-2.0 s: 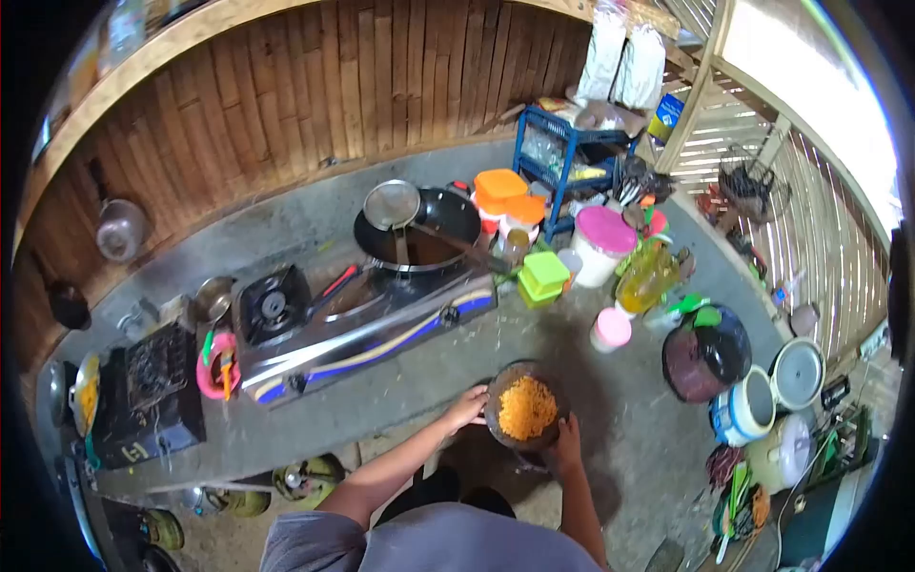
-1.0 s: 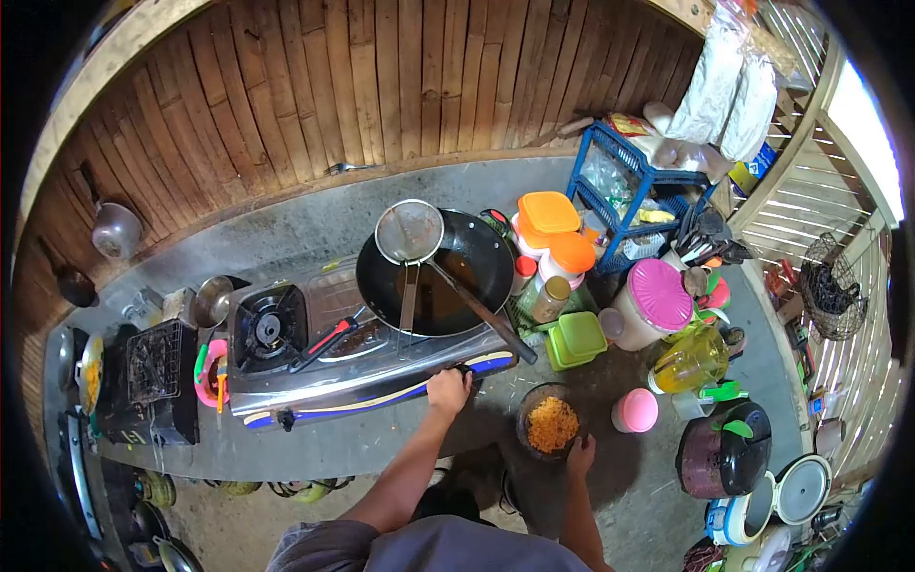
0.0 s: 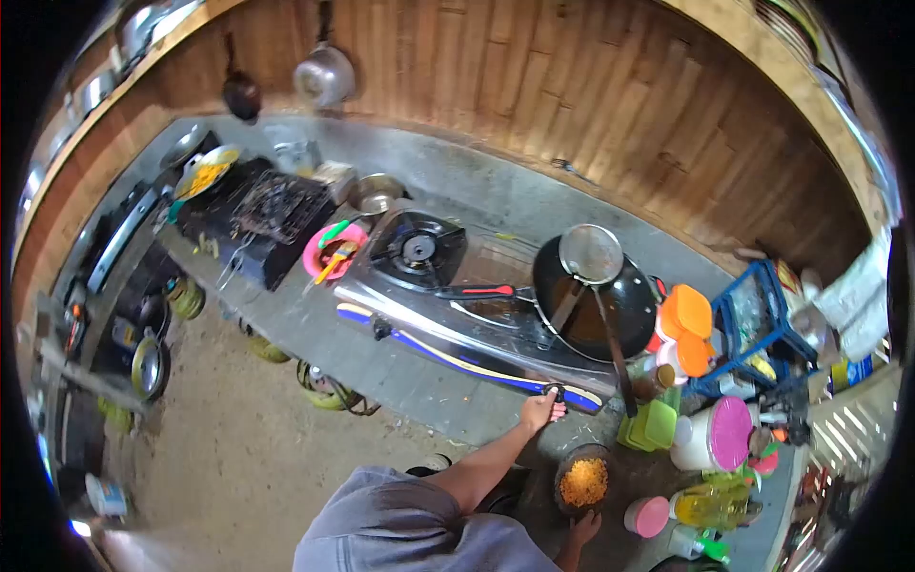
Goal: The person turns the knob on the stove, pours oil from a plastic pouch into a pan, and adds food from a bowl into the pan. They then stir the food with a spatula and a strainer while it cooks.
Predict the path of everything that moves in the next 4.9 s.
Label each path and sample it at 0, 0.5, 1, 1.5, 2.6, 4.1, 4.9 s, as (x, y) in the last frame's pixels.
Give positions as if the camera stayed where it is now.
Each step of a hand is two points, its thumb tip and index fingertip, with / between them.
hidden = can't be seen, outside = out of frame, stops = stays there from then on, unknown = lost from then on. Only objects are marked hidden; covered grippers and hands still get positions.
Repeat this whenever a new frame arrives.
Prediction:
left hand: (555, 387)/(562, 404) (564, 398)/(553, 410) (556, 406)/(551, 385) (563, 394)/(552, 381) (556, 378)/(562, 396) (407, 417)/(419, 423) (393, 425)/(404, 427)
right hand: (593, 508)/(598, 510) (582, 509)/(599, 508) (548, 512)/(561, 509) (526, 548)/(534, 545) (511, 545)/(524, 541) (555, 398)/(552, 399) (527, 394)/(517, 405)

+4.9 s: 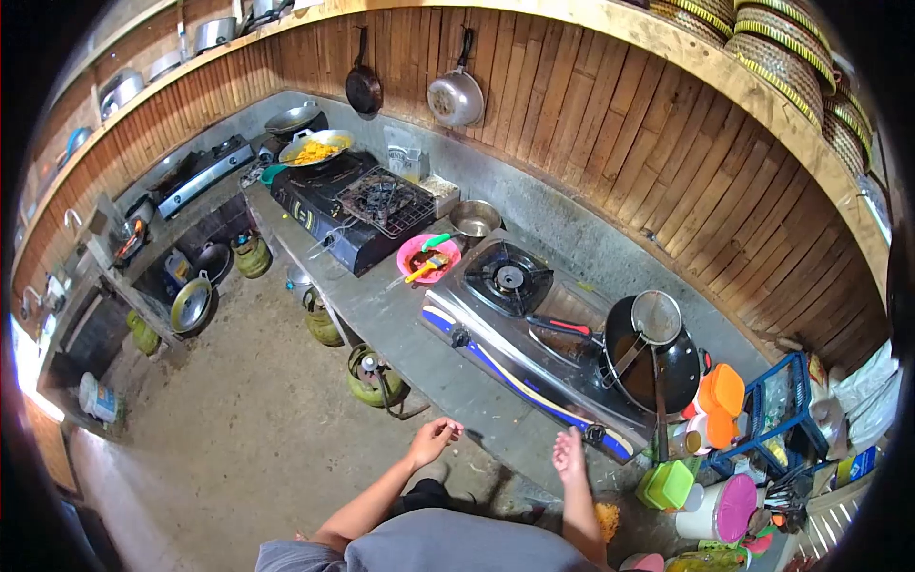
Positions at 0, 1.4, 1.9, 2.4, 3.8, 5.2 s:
clear plastic oil pouch: (406, 157) (406, 157) (406, 157) (402, 151) (504, 289) (639, 274)
left hand: (453, 423)/(461, 428) (288, 204)/(296, 203) (304, 167)/(311, 171) (300, 174)/(307, 177) (414, 284)/(416, 288) (579, 246)/(579, 248)
right hand: (574, 427)/(561, 436) (360, 175)/(364, 168) (390, 131)/(396, 120) (404, 125)/(408, 129) (519, 231)/(541, 235) (701, 288)/(698, 285)

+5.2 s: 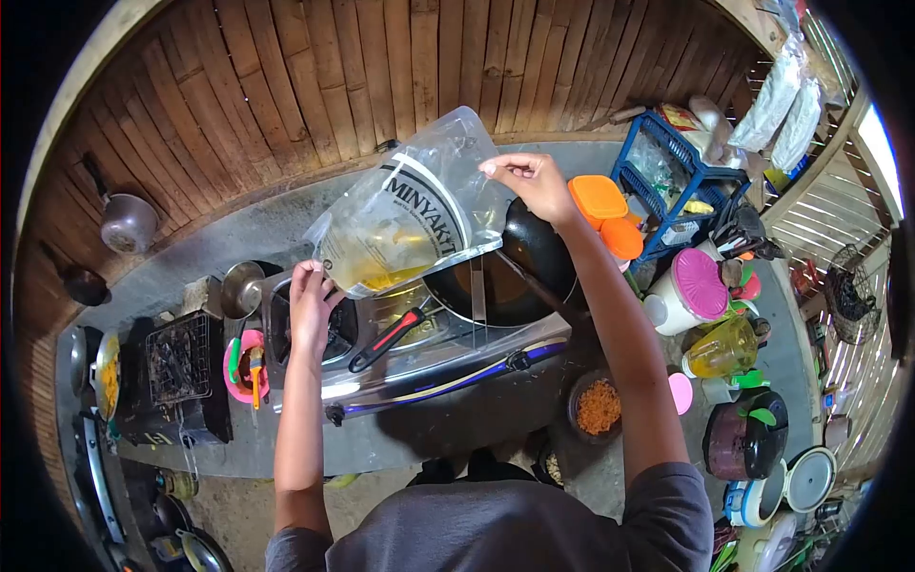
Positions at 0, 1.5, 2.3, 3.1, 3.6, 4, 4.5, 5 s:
clear plastic oil pouch: (407, 212) (438, 180) (432, 180) (427, 180) (358, 200) (254, 287) (174, 363) (124, 329)
left hand: (318, 265)/(322, 266) (349, 207)/(353, 211) (339, 212)/(342, 215) (348, 241)/(350, 241) (309, 294)/(310, 290) (252, 390)/(259, 380) (176, 453)/(187, 440) (119, 405)/(131, 390)
right hand: (490, 171)/(483, 167) (539, 158)/(530, 156) (533, 159)/(524, 155) (506, 129)/(503, 127) (377, 124)/(382, 118) (183, 271)/(187, 260) (99, 380)/(100, 369) (66, 344)/(67, 338)

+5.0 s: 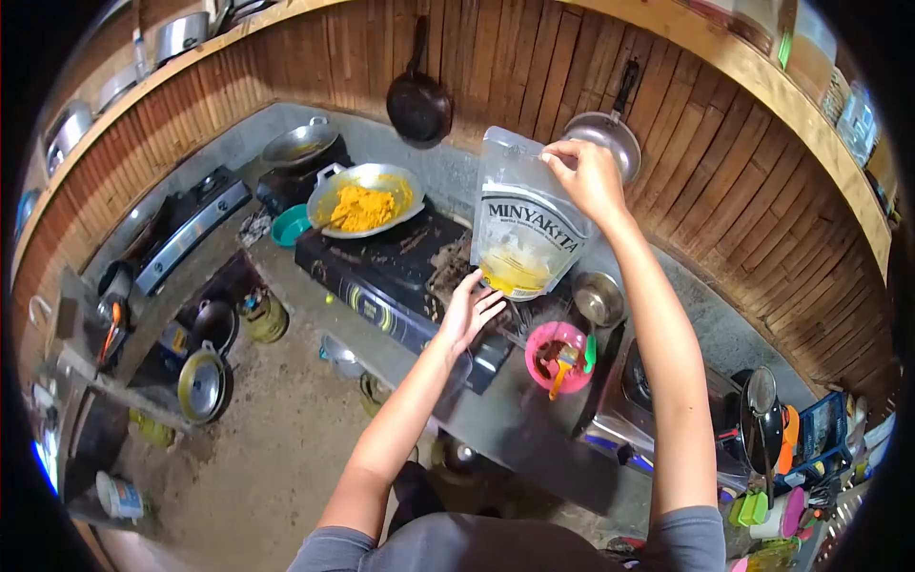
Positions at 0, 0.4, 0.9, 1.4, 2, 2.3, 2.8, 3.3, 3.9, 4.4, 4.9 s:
clear plastic oil pouch: (526, 217) (509, 167) (495, 208) (486, 212) stops
round metal mesh strainer: (761, 390) (761, 390) (761, 390) (761, 390) (761, 390) (761, 390) (761, 390) (761, 390) (765, 399) (776, 386) (786, 355)
left hand: (476, 273)/(485, 271) (398, 227)/(418, 229) (379, 278)/(402, 285) (405, 280)/(425, 284) (613, 543)/(624, 543) outside (724, 501)/(722, 508) (749, 462)/(748, 469) (758, 457)/(757, 459) (761, 456)/(761, 453) (758, 464)/(768, 456)
right hand: (549, 161)/(548, 156) (515, 118)/(517, 116) (502, 171)/(503, 172) (488, 180)/(484, 176) (607, 540)/(603, 529) outside (700, 571)/(692, 569) (772, 517)/(773, 516) (774, 497)/(781, 491) (772, 489)/(779, 480) (774, 493)/(779, 483)

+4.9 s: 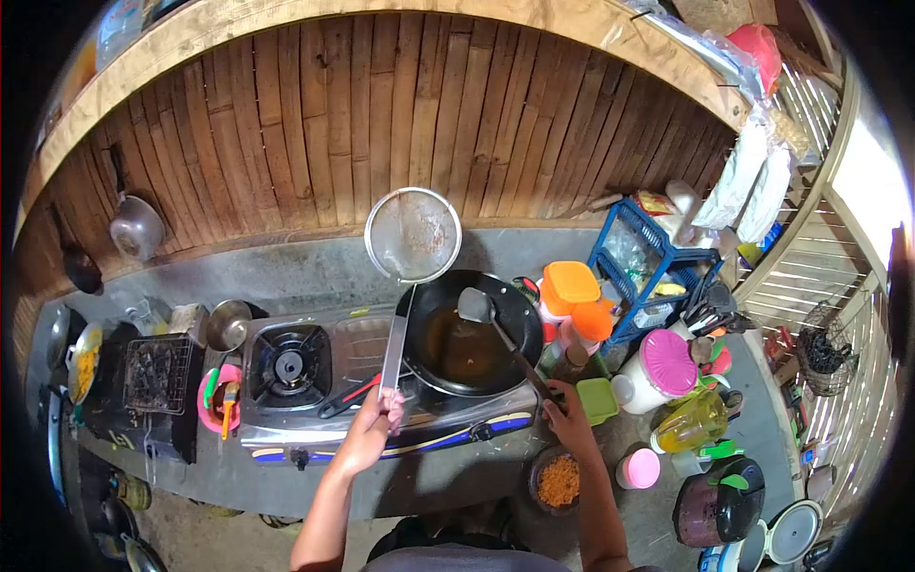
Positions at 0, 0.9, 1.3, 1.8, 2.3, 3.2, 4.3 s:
round metal mesh strainer: (413, 236) (452, 239) (446, 248) (456, 261) (449, 277) (454, 282) (419, 275)
metal spatula with dark wooden handle: (516, 353) (538, 349) (520, 349) (499, 366) (496, 386) (492, 388) (462, 379)
left hand: (395, 417)/(404, 399) (352, 407)/(366, 404) (339, 408)/(352, 410) (346, 406)/(358, 408) (341, 401)/(354, 398) (363, 369)/(356, 373) (347, 352)/(351, 360)
right hand: (548, 403)/(550, 384) (554, 389)/(552, 387) (538, 372)/(533, 372) (524, 377)/(515, 383) (547, 397)/(534, 405) (504, 462)/(496, 453) (463, 445)/(461, 429)

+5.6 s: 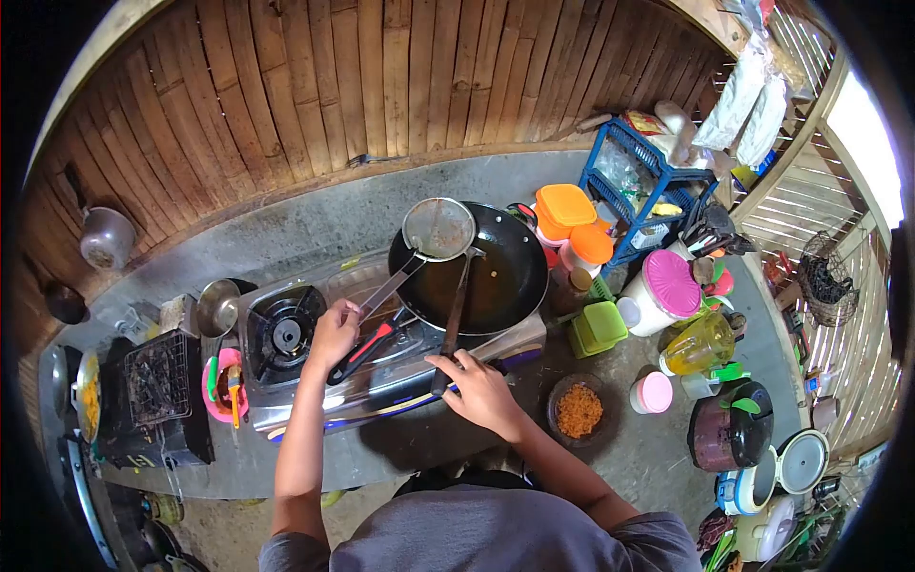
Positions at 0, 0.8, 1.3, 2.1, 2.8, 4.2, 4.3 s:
left hand: (355, 311)/(358, 315) (363, 312)/(360, 321) (351, 312)/(345, 316) (479, 393)/(469, 361) (566, 427)/(577, 399) (506, 425)/(504, 430) (509, 426)/(507, 429)
right hand: (448, 391)/(435, 357) (453, 382)/(439, 350) (458, 388)/(447, 349) (488, 375)/(481, 378) (567, 414)/(553, 396) (582, 411)/(584, 404) (583, 410)/(586, 403)

